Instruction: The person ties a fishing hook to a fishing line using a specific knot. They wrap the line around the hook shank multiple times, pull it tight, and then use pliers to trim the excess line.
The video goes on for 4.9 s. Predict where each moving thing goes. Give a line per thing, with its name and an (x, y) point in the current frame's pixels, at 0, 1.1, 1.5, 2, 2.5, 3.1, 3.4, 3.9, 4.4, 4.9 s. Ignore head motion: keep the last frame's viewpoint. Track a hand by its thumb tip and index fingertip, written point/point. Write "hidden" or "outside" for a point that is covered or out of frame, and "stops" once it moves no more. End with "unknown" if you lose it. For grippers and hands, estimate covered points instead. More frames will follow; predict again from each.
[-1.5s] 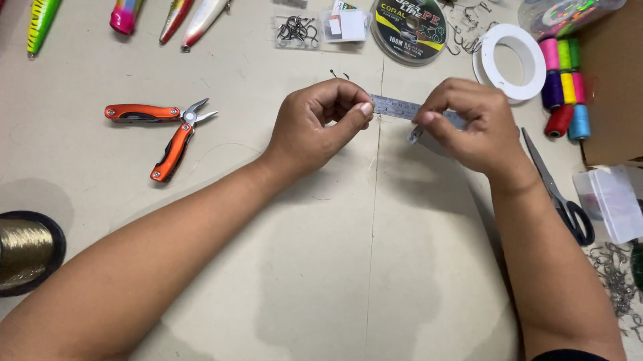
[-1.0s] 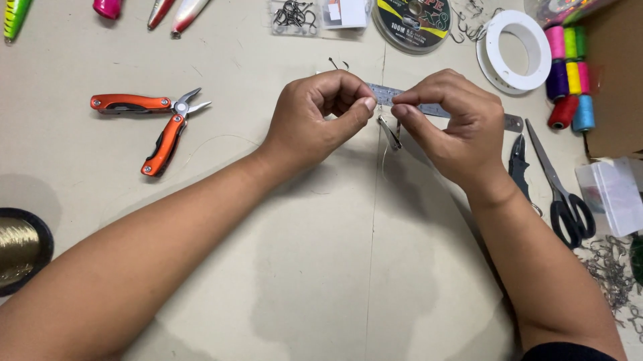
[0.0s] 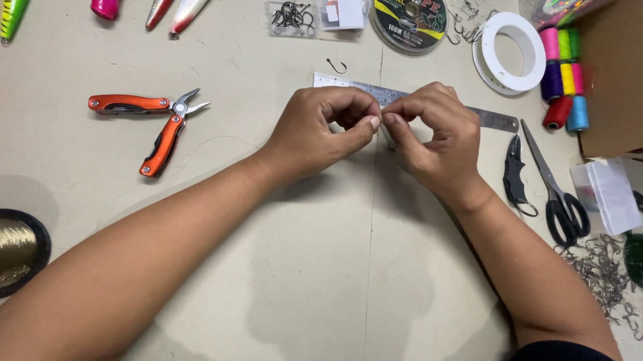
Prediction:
small black fishing hook: (337, 67) (337, 67) (337, 67) (337, 67) (337, 67) (337, 67) (337, 67) (337, 67) (345, 64) (378, 101)
thin golden fishing line: (383, 118) (378, 119) (378, 119) (379, 120) (380, 113) (410, 85) (405, 119) (400, 119) (396, 119) (391, 120)
left hand: (374, 123)/(379, 121) (372, 120)/(377, 119) (371, 117)/(372, 116) (371, 121)/(374, 121) (380, 148)/(388, 143) (375, 104)/(375, 108) (369, 155)/(378, 156) (335, 91)/(338, 61) (322, 59)/(339, 63) (360, 87)/(365, 90)
right hand: (385, 111)/(382, 110) (383, 113)/(380, 118) (385, 119)/(381, 126) (386, 119)/(383, 127) (403, 94)/(398, 101) (511, 51)/(504, 54) (446, 76)/(438, 77) (406, 107)/(399, 113) (380, 129)/(374, 134) (403, 111)/(393, 107)

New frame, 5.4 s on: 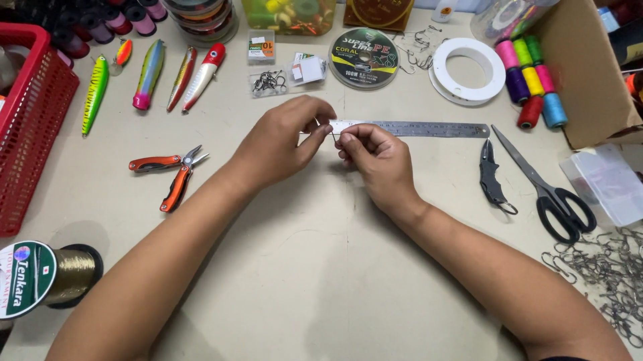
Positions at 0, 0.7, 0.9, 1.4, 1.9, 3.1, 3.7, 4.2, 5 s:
thin golden fishing line: (344, 146) (339, 138) (339, 136) (342, 141) (339, 139) (345, 140) (343, 145) (336, 156) (331, 153)
left hand: (327, 129)/(331, 120) (320, 139)/(323, 134) (321, 138)/(324, 133) (323, 142)/(328, 135) (324, 140)/(329, 134) (324, 144)/(333, 137) (325, 144)/(335, 138) (326, 145)/(334, 140) (323, 142)/(331, 136)
right hand: (345, 137)/(342, 135) (350, 135)/(347, 134) (351, 138)/(350, 139) (350, 141)/(349, 141) (344, 143)/(344, 134) (361, 134)/(358, 129) (353, 139)/(359, 117) (347, 139)/(355, 112) (342, 144)/(342, 131)

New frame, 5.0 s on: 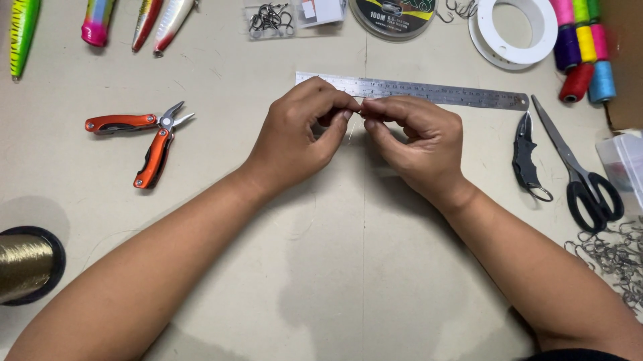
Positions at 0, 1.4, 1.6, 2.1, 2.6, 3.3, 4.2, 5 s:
small black fishing hook: (358, 111) (361, 106) (362, 109) (363, 115) (362, 120) (352, 127) stops
thin golden fishing line: (353, 128) (361, 111) (362, 114) (364, 119) (364, 117) (357, 122) (352, 122) (352, 130)
left hand: (344, 113)/(355, 105) (346, 102)/(358, 93) (349, 103)/(361, 97) (354, 117)/(361, 109) (359, 123)/(364, 112) (352, 114)/(355, 117) (350, 111)/(348, 112) (344, 122)/(364, 111)
right hand: (367, 117)/(371, 99) (370, 112)/(366, 103) (370, 113)/(365, 108) (367, 119)/(365, 122) (354, 123)/(366, 145) (352, 127)/(359, 143) (355, 126)/(355, 135) (357, 123)/(361, 141)

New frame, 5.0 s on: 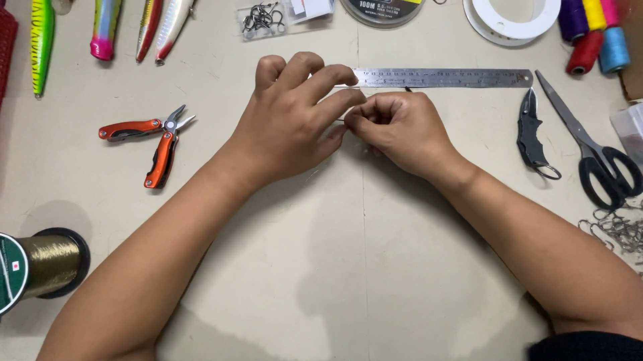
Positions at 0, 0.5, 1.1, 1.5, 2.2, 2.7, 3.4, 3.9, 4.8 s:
small black fishing hook: (342, 120) (344, 123) (342, 121) (346, 119) (340, 111) (341, 109) (345, 108) (349, 101) (350, 108)
thin golden fishing line: (343, 122) (346, 124) (344, 123) (346, 121) (351, 111) (351, 105) (349, 107) (351, 101) (352, 108)
left hand: (334, 115)/(351, 102) (350, 111)/(347, 112) (342, 114)/(330, 117) (340, 109)/(330, 116) (337, 116)/(333, 114) (340, 108)/(334, 108) (344, 113)/(339, 96) (336, 104)/(341, 94) (337, 114)/(340, 107)
right hand: (348, 115)/(354, 133) (348, 118)/(356, 135) (348, 119)/(352, 133) (350, 118)/(350, 128) (370, 96)/(365, 74) (368, 91)/(356, 94) (357, 105)/(360, 117) (363, 102)/(358, 105) (360, 107)/(355, 111)

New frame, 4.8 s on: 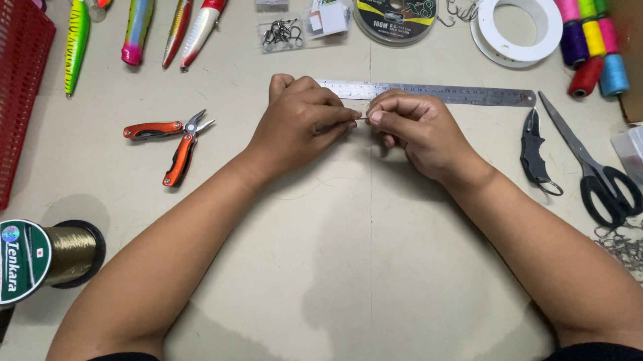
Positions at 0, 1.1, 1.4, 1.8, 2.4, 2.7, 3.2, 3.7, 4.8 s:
small black fishing hook: (362, 118) (358, 115) (358, 118) (347, 108) (347, 110) (345, 109) (344, 110) (343, 106) (349, 114)
thin golden fishing line: (364, 118) (362, 115) (360, 117) (359, 109) (359, 111) (359, 109) (363, 108) (360, 105) (359, 114)
left hand: (350, 123)/(352, 116) (355, 119)/(363, 108) (351, 118)/(358, 113) (342, 107)/(348, 103) (344, 109)/(346, 107) (343, 108)/(345, 106) (342, 110)/(345, 108) (341, 107)/(344, 105) (348, 115)/(348, 114)
right hand: (371, 117)/(366, 121) (368, 115)/(364, 120) (367, 117)/(362, 119) (374, 111)/(368, 101) (369, 109)/(365, 106) (373, 107)/(367, 107) (389, 93)/(380, 94) (388, 95)/(398, 73) (364, 116)/(366, 117)

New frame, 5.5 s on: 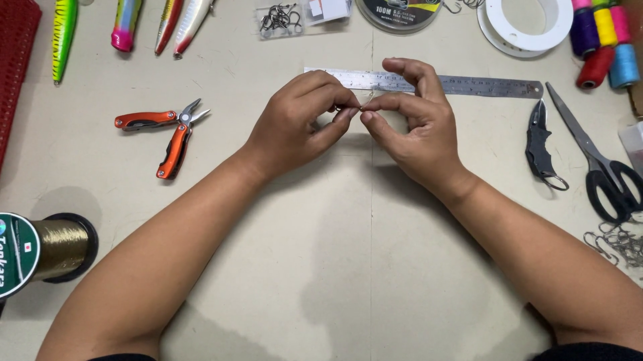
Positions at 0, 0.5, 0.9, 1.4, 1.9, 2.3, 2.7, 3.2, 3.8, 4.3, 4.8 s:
small black fishing hook: (354, 108) (360, 111) (361, 114) (367, 117) (363, 118) (356, 111) (355, 109) (355, 101) (355, 100) (355, 106) (365, 119)
thin golden fishing line: (360, 109) (362, 112) (364, 114) (368, 118) (364, 119) (363, 107) (366, 104) (366, 102) (366, 103) (361, 111) (376, 148)
right hand: (363, 113)/(366, 110) (367, 112)/(364, 112) (369, 112)/(371, 113) (372, 116)/(372, 120) (369, 117)/(367, 118) (374, 106)/(368, 103) (387, 96)/(374, 89) (381, 100)/(378, 79) (373, 105)/(376, 101) (364, 111)/(365, 120) (369, 103)/(372, 106)

